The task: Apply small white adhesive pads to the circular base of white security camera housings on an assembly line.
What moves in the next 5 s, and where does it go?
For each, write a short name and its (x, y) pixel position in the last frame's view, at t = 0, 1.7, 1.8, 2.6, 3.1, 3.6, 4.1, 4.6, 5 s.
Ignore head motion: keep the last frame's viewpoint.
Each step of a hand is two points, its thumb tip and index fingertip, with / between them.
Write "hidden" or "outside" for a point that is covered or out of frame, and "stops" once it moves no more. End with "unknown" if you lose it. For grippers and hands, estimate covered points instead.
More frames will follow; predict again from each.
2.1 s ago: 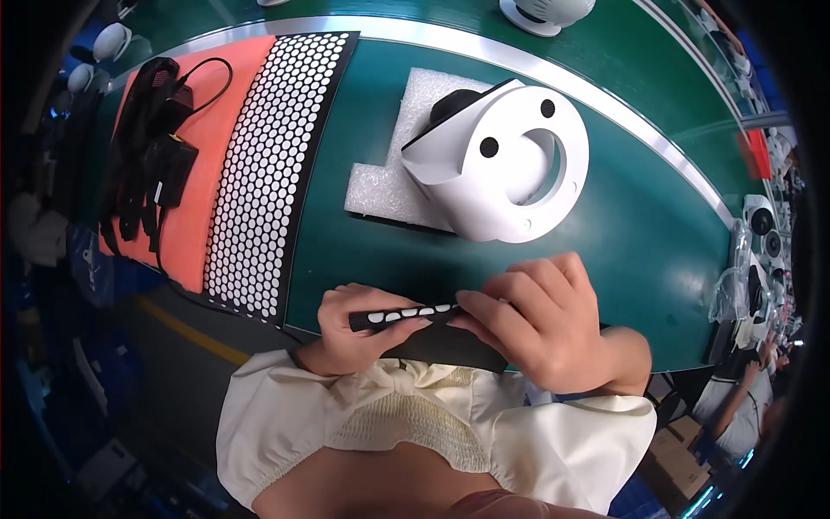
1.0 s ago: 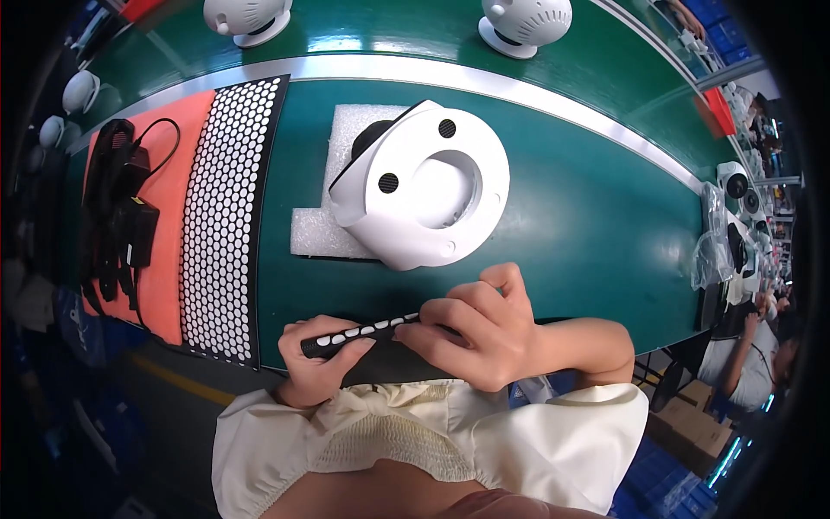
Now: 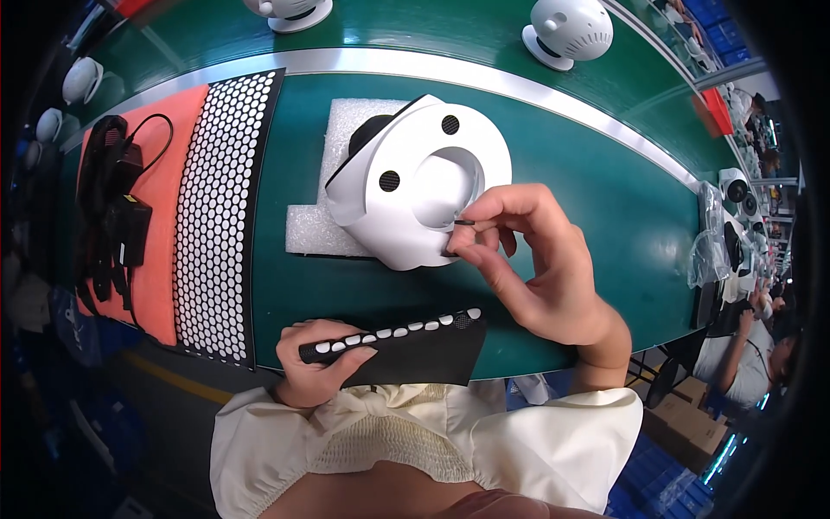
white camera housing: (419, 182) (419, 182) (419, 182) (419, 182) (407, 189) outside outside outside outside
white camera housing: (288, 9) (288, 9) (288, 9) (288, 9) (288, 9) (288, 9) (288, 9) (556, 19) (368, 122)
small round black pad: (464, 222) (497, 201) (489, 199) (498, 201) (499, 206) hidden hidden hidden hidden
right hand: (475, 253)/(473, 211) (514, 203)/(503, 198) (512, 205)/(502, 195) (518, 218)/(507, 186) (447, 193)/(443, 169) (361, 15)/(367, 12) (413, 43)/(436, 22) (551, 42)/(562, 48) (530, 85)/(500, 108)

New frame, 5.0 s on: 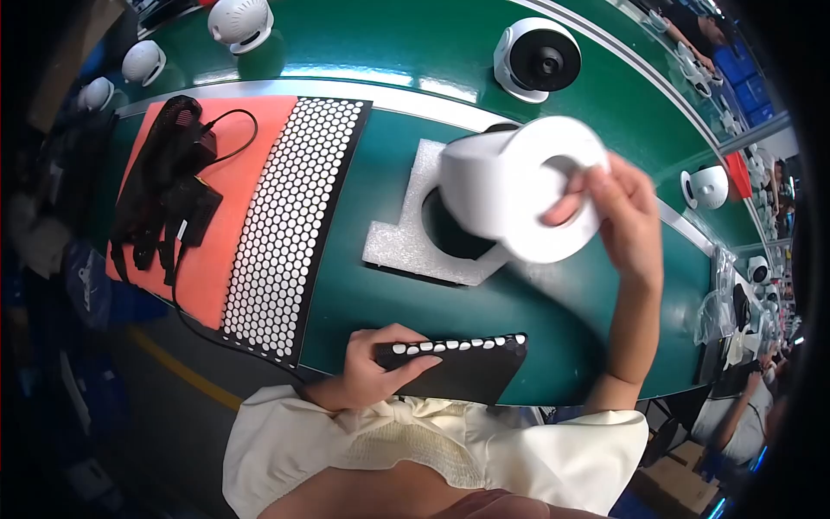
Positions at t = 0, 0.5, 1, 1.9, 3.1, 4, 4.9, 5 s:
black adhesive pad sheet: (460, 366) (448, 362) (443, 361) (439, 357) (449, 356) stops
white camera housing: (521, 188) (481, 215) stops
left hand: (432, 361)/(422, 346) (425, 353)/(414, 341) (419, 349)/(407, 340) (411, 350)/(392, 338) (421, 347)/(406, 345) (422, 352)/(404, 348) (420, 353)/(401, 346) (421, 353)/(408, 342)
right hand: (591, 168)/(566, 181) (531, 307)/(552, 286) (511, 348)/(518, 331) (512, 335)/(523, 300) (533, 221)/(562, 187) (537, 188)/(542, 167) (528, 204)/(536, 179) (520, 221)/(533, 178)

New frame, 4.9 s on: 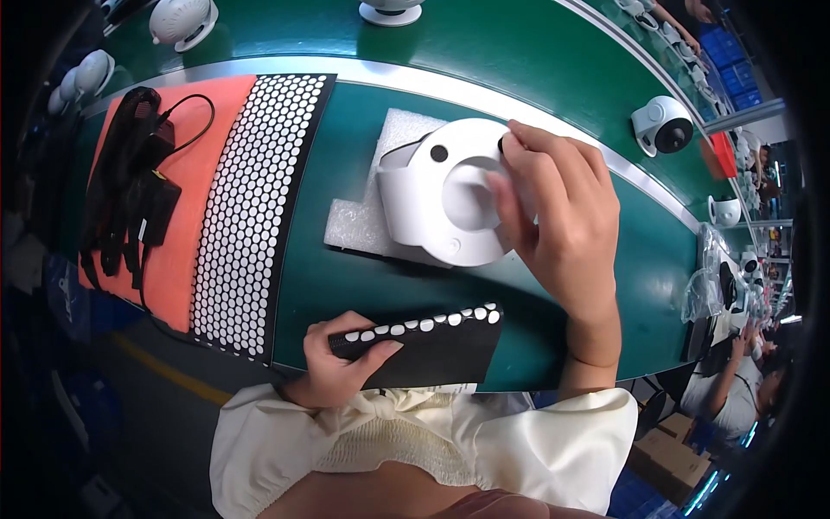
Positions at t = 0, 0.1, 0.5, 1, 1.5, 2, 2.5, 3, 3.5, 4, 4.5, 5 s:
black adhesive pad sheet: (425, 348) (429, 346) (412, 350) (412, 361) (400, 358) (449, 353) (446, 355) (440, 355) (445, 354) (442, 354) (437, 353) (426, 349)
white camera housing: (451, 192) (451, 192) (451, 192) (451, 192) (451, 192) (451, 192) (451, 192) (451, 192) (451, 192) (451, 192) (494, 206) (534, 17)
small round black pad: (438, 153) (438, 153) (438, 153) (438, 153) (438, 153) (438, 153) (438, 153) (438, 153) (438, 153) (438, 153) (440, 193) hidden
small round black pad: hidden hidden hidden hidden hidden (454, 247) (449, 254) (449, 253) (449, 253) (449, 253) (463, 262) hidden
small round black pad: hidden hidden hidden hidden hidden (460, 208) (445, 222) (482, 248) (506, 245) (505, 233) (519, 244) hidden
left hand: (395, 343)/(374, 337) (395, 343)/(381, 333) (404, 338)/(393, 320) (407, 343)/(392, 338) (402, 350)/(391, 341) (408, 348)/(398, 340) (409, 351)/(399, 341) (406, 349)/(398, 340) (403, 351)/(394, 343) (400, 351)/(392, 341) (392, 345)/(383, 338) (379, 338)/(370, 334)
right hand: (507, 177)/(516, 149) (498, 196)/(512, 147) (451, 334)/(445, 311) (426, 343)/(407, 322) (432, 359)/(412, 348) (484, 249)/(484, 212) (480, 255)/(465, 230) (495, 285)/(491, 255) (524, 251)/(527, 245) (523, 240)/(558, 235) (473, 205)/(484, 205) (497, 67)/(500, 60)

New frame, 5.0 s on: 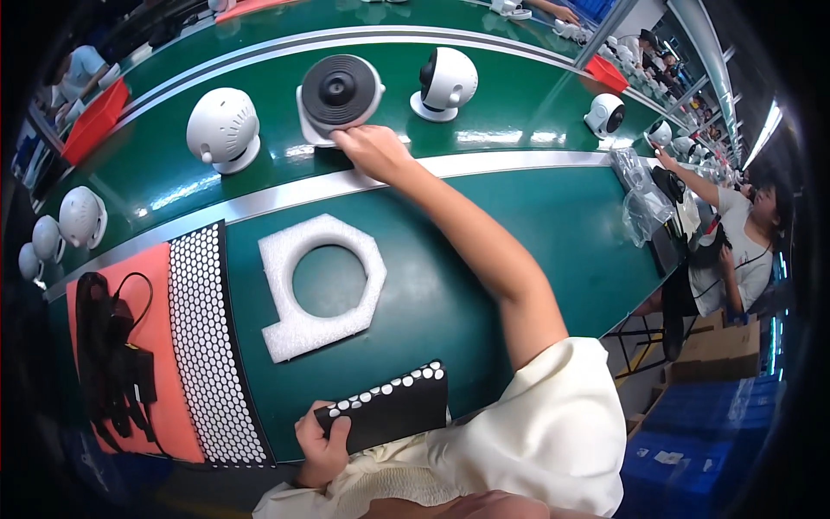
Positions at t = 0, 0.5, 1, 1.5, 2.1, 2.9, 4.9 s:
black adhesive pad sheet: (389, 407) (396, 407) (400, 405) (398, 413) (380, 405) (356, 408) (365, 372)
white camera housing: (340, 97) (371, 92) (389, 107) stops
white camera housing: (223, 130) (223, 130) (249, 120) (280, 144) (307, 271) stops
left hand: (346, 414)/(339, 414) (363, 413)/(354, 409) (363, 411)/(354, 407) (369, 416)/(354, 412) (346, 418)/(333, 421) (349, 408)/(338, 396) (340, 386)/(327, 380)
right hand: (346, 147)/(345, 140) (383, 130)/(380, 125) (258, 168)/(269, 156) (339, 86)/(321, 98) (388, 318)/(400, 295) (368, 379)/(346, 365) (322, 209)/(302, 192)

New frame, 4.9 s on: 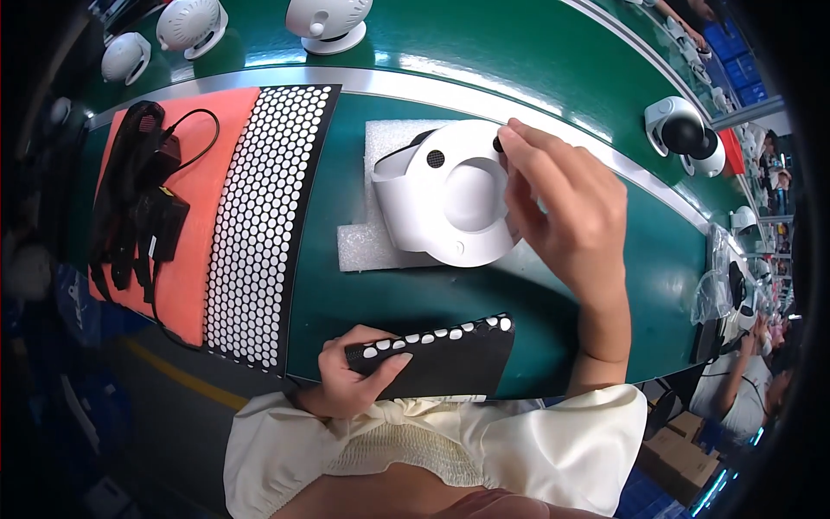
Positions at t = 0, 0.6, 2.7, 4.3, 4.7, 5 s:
black adhesive pad sheet: (438, 358) (434, 351) (423, 335) stops
small round black pad: hidden hidden (482, 259) (454, 196) (508, 202) (501, 224)
left hand: (404, 357)/(394, 343) (400, 346)/(389, 336) (392, 332)/(379, 325) stops
right hand: (516, 173)/(514, 143) (511, 325)/(503, 306) (475, 317)/(486, 259) (471, 243)/(463, 194) (501, 235)/(517, 197) (517, 221)/(506, 217)

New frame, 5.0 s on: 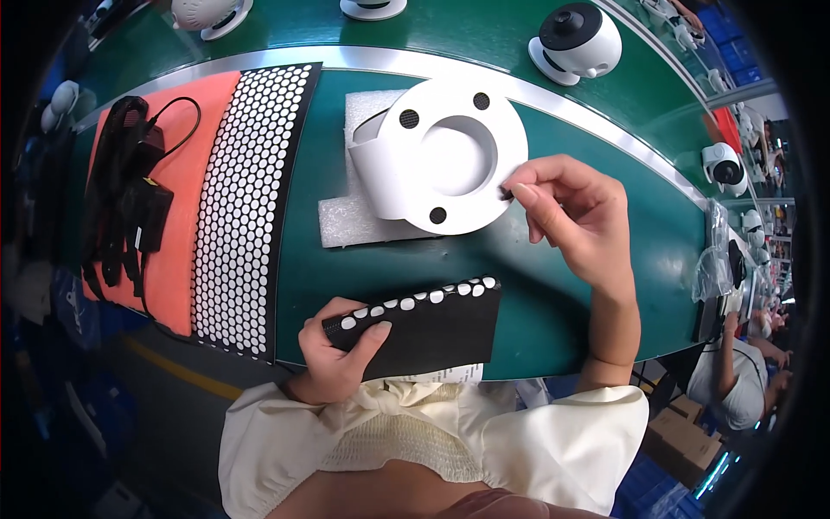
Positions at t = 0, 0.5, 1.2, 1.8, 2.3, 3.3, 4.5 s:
black adhesive pad sheet: (418, 330) (418, 332) (419, 331) (420, 342) (416, 340) (415, 342) (395, 356)
white camera housing: (438, 156) (438, 156) (438, 156) (609, 47) (617, 44) (698, 117) (698, 117)
white camera housing: (373, 6) (373, 6) (373, 6) (373, 6) (373, 6) (571, 26) (436, 168)
left hand: (385, 325)/(371, 318) (382, 328)/(369, 322) (375, 327)/(359, 321) (373, 334)/(357, 329) (375, 332)/(359, 327) (373, 331)/(360, 327) (373, 341)/(365, 328)
right hand: (524, 190)/(512, 186) (518, 203)/(513, 193) (496, 67)/(455, 54) (591, 134)/(588, 110) (586, 88)/(582, 70) (553, 32)/(550, 36) (439, 350)/(456, 329)

